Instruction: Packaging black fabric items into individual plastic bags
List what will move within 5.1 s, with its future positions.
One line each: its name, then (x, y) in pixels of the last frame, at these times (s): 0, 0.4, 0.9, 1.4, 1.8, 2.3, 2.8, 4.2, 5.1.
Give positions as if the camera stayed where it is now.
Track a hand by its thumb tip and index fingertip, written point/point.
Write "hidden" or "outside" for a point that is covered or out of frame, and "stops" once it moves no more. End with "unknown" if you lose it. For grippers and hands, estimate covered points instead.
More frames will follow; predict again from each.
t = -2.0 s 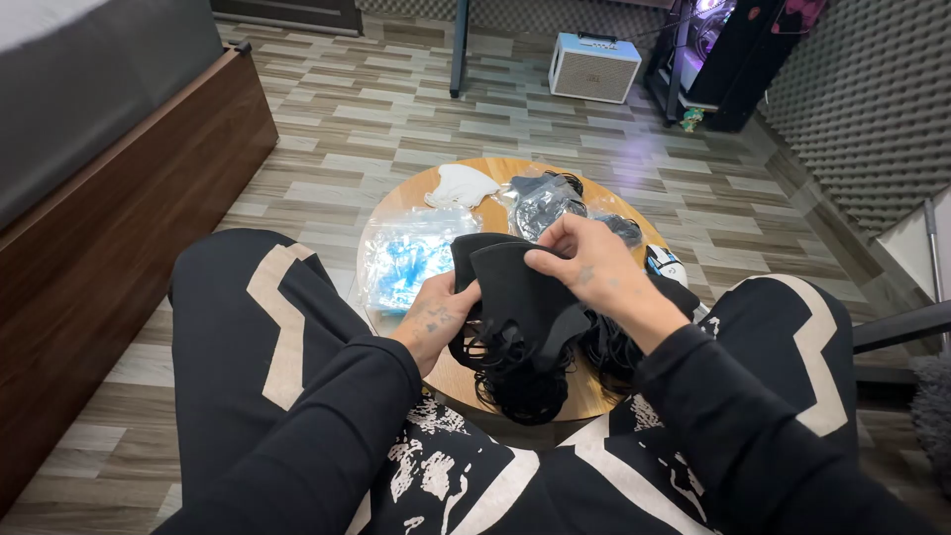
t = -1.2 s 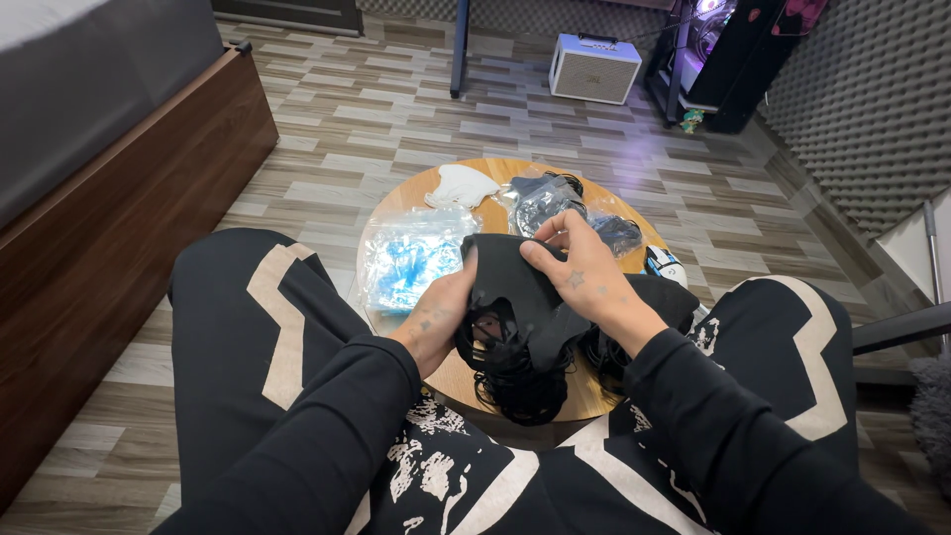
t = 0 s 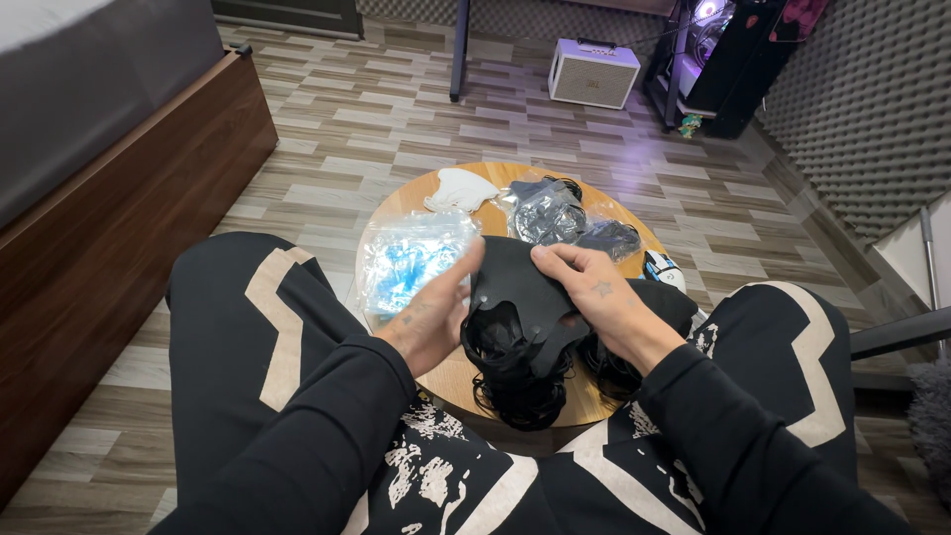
stack of black fabric masks: (514, 288) (489, 278) (466, 271) (467, 272) (464, 266) (502, 288) (515, 291) (565, 272) (586, 273)
black fabric mask: hidden hidden (534, 315) (539, 313) (587, 253) (520, 296) hidden hidden hidden
left hand: (492, 237)/(502, 257) (485, 276)/(480, 290) (462, 272)/(460, 286) (464, 272)/(462, 284) (461, 266)/(458, 279) (502, 276)/(505, 292) (508, 271)/(514, 293) (536, 247)/(525, 249) (403, 283)/(372, 288)
right hand: (531, 255)/(525, 268) (546, 245)/(538, 260) (541, 321)/(556, 294) (556, 300)/(567, 294) (619, 227)/(614, 222) (529, 268)/(541, 256) (530, 255)/(539, 240) (565, 246)/(573, 249) (594, 248)/(594, 264)

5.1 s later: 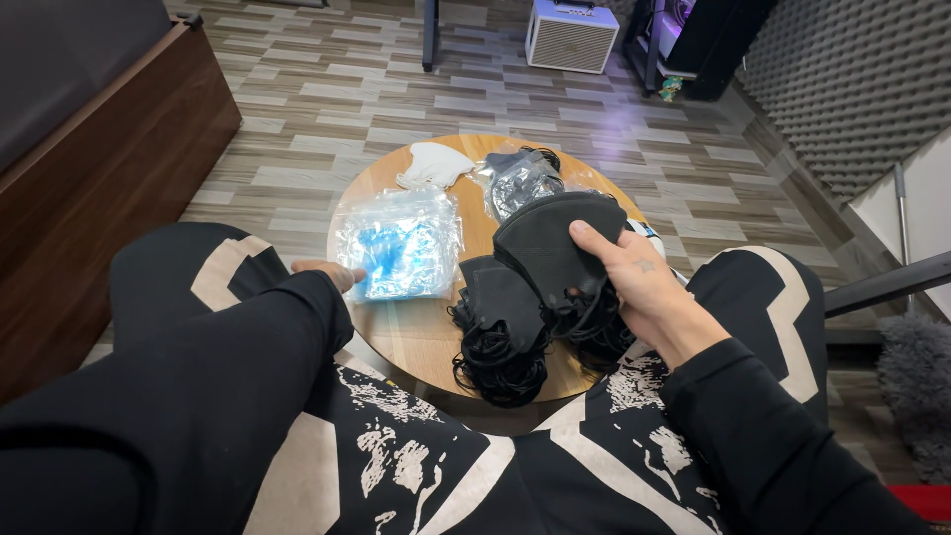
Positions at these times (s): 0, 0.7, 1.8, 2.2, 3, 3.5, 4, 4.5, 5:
stack of black fabric masks: (559, 250) (557, 252) (534, 265) (591, 165) (543, 225) (522, 261) (532, 236) (517, 236) (515, 228)
clear plastic bag: (395, 245) (402, 232) (449, 234) (475, 198) (498, 257) (512, 266) (525, 245) (530, 244) (525, 235)
left hand: (378, 265)/(347, 272) (365, 220)/(363, 221) (469, 181)/(461, 182) (491, 182)/(478, 161) (518, 224)/(512, 207) (543, 226)/(531, 184) (511, 237)/(491, 233) (539, 235)/(521, 234) (544, 222)/(518, 224)
right hand: (565, 223)/(567, 240) (564, 225)/(564, 243) (538, 239)/(539, 241) (595, 138)/(608, 127) (528, 215)/(536, 211) (546, 254)/(559, 260) (555, 247)/(558, 257) (547, 238)/(551, 250) (554, 214)/(551, 243)

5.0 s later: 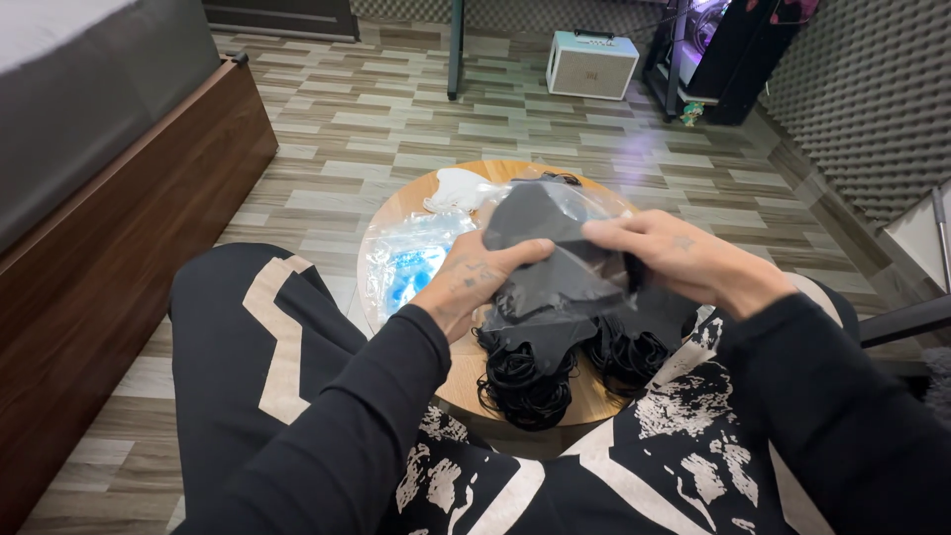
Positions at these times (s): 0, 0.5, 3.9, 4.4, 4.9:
stack of black fabric masks: (542, 245) (531, 224) hidden hidden hidden
clear plastic bag: (551, 253) (535, 212) hidden hidden hidden
left hand: (572, 239)/(546, 242) (534, 213)/(513, 227) (456, 258)/(452, 261) (444, 285)/(445, 286) (455, 293)/(450, 291)
right hand: (581, 232)/(577, 260) (567, 273)/(547, 287) unknown

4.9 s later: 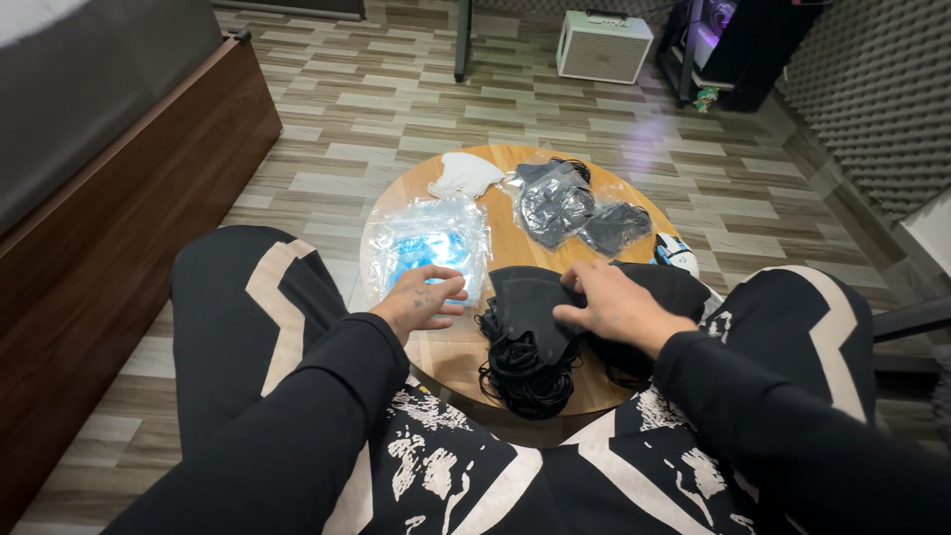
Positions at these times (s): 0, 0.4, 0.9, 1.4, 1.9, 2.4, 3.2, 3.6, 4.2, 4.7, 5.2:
stack of black fabric masks: (535, 303) (542, 302) (533, 274) (460, 262) (476, 268) (477, 269) (477, 267) (473, 263) (506, 277) (518, 280) (522, 281)
black fabric mask: hidden hidden hidden (546, 303) (542, 304) (544, 304) (565, 294) (585, 280) (518, 280) hidden hidden
left hand: (463, 280)/(458, 278) (474, 275)/(466, 274) (527, 238)/(522, 245) (447, 237)/(444, 253) (472, 243)/(467, 255) (475, 245)/(468, 255) (475, 244)/(470, 256) (472, 240)/(461, 250) (485, 204)/(495, 246) (477, 228)/(482, 218) (500, 225)/(495, 235)
right hand: (557, 314)/(566, 283) (571, 292)/(581, 286) (562, 245)/(548, 248) (584, 283)/(586, 268) (557, 310)/(569, 280) (562, 303)/(576, 287) (586, 271)/(585, 268) (599, 251)/(586, 248) (525, 254)/(534, 248) (539, 245)/(534, 240) (528, 238)/(525, 235)

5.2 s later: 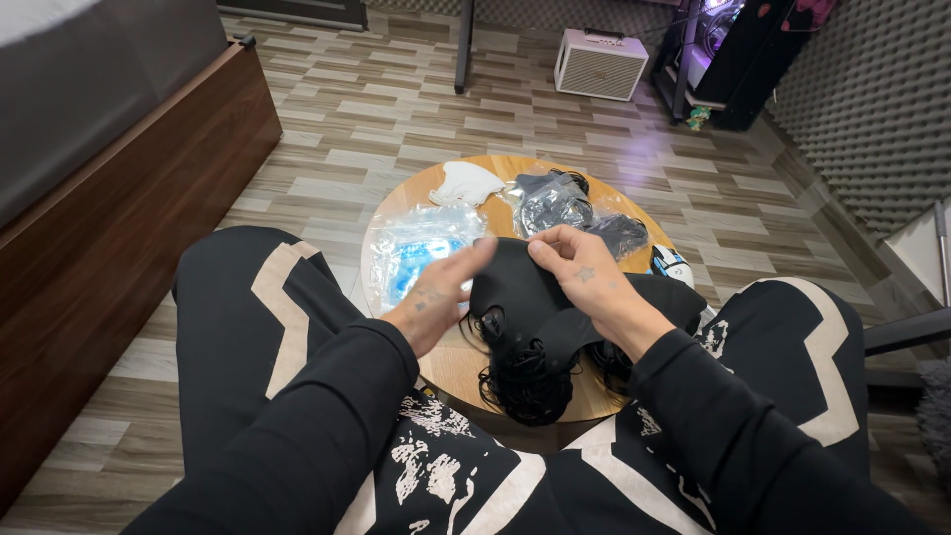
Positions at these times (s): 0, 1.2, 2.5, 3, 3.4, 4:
stack of black fabric masks: (520, 287) (486, 272) (516, 289) (523, 296) (523, 295) (460, 256)
black fabric mask: hidden (565, 305) (520, 295) hidden hidden hidden
left hand: (500, 231)/(493, 242) (477, 252)/(476, 263) (497, 252)/(507, 272) (487, 239)/(494, 238) (483, 240)/(496, 238) (450, 242)/(453, 259)
right hand: (525, 246)/(523, 243) (570, 276)/(577, 268) (539, 249)/(532, 246) (542, 258)/(533, 271) (538, 260)/(531, 280) (559, 253)/(561, 264)

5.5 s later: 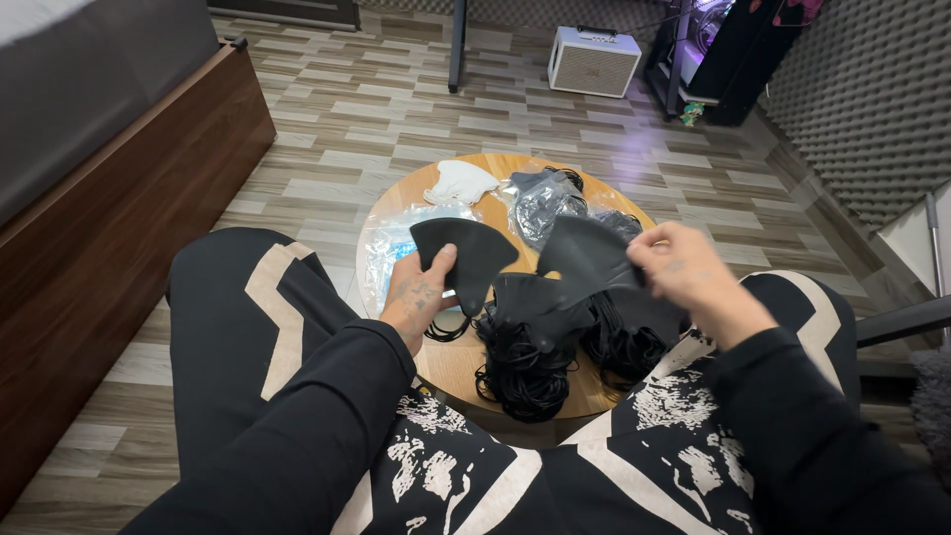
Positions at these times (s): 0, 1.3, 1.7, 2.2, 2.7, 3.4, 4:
stack of black fabric masks: (467, 256) (510, 280) (513, 287) (508, 276) (473, 266) (475, 266) (485, 267)
black fabric mask: (588, 262) (515, 284) hidden hidden hidden hidden hidden
black fabric mask: hidden hidden hidden hidden (530, 307) (550, 288) (512, 286)
left hand: (457, 240)/(459, 252) (488, 242)/(501, 265) (469, 231)/(479, 232) (506, 265)/(505, 282) (468, 255)/(467, 272) (469, 253)/(467, 265) (505, 260)/(507, 277)
right hand: (631, 251)/(635, 251) (531, 249)/(526, 258) (539, 248)/(521, 260) (531, 233)/(521, 243) (540, 307)/(552, 280) (567, 255)/(572, 247) (515, 250)/(521, 242)

